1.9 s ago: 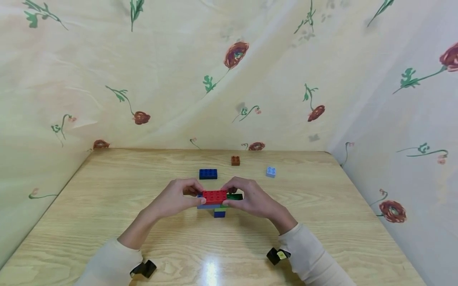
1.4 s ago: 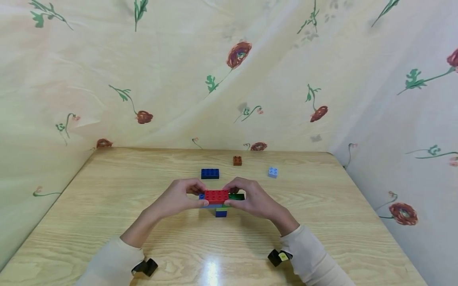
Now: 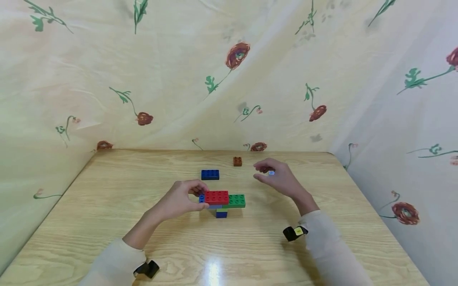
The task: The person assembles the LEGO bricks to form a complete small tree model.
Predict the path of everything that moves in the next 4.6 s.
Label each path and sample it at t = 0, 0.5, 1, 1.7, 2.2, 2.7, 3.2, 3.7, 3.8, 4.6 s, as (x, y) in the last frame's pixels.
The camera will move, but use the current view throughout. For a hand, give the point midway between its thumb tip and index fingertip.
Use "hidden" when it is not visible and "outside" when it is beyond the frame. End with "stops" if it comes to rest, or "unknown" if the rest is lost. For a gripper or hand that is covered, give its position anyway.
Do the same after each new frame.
small light blue LEGO brick: (271, 172) (271, 172) (273, 171) (272, 173) (262, 174) (243, 181) (233, 196) stops
right hand: (261, 172) (281, 166) (285, 171) (283, 173) (273, 176) (256, 183) (246, 198) stops

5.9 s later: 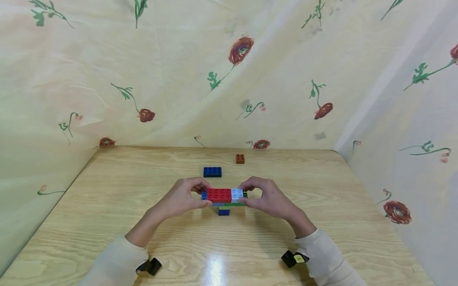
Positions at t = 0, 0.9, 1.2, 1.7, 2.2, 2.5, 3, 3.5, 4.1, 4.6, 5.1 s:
small light blue LEGO brick: (237, 195) (237, 196) (237, 196) (237, 196) (236, 196) (237, 197) (235, 198) (237, 200) (235, 204) stops
long dark blue LEGO brick: (213, 172) (213, 172) (212, 173) (213, 173) (213, 174) (215, 173) (218, 183) (224, 193) stops
left hand: (220, 197) (217, 171) (215, 170) (216, 173) (217, 173) (217, 172) (220, 185) (226, 194) stops

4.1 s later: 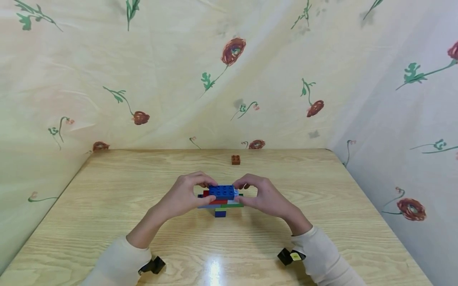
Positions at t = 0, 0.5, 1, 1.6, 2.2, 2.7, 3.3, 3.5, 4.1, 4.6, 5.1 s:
right hand: (241, 194) (238, 191) (239, 191) (238, 193) (238, 192) (238, 193) (238, 191) (239, 182) (246, 155) stops

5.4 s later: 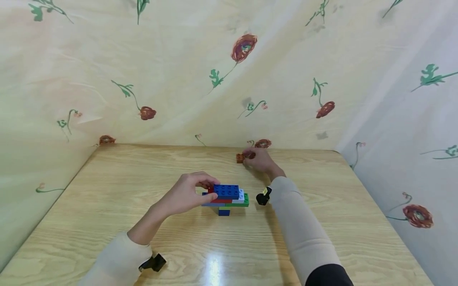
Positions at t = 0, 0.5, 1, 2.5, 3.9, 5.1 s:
small orange-brown LEGO brick: (240, 158) (242, 159) (243, 157) (230, 184) stops
left hand: (225, 191) (226, 192) (227, 190) (227, 189) (234, 185) (233, 186)
right hand: (251, 158) (253, 158) (253, 158) (239, 186) stops

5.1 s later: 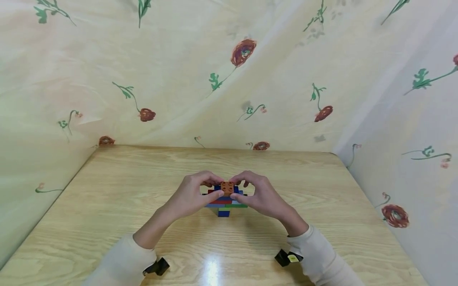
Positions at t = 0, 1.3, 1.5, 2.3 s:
small light blue LEGO brick: (235, 202) (234, 182) stops
long dark blue LEGO brick: (225, 198) (225, 175) stops
small orange-brown LEGO brick: (227, 188) (225, 168) (224, 169) (226, 173)
multicolored LEGO tree model: (224, 205) (225, 189) stops
left hand: (230, 188) (227, 175) stops
right hand: (237, 190) (239, 174) stops

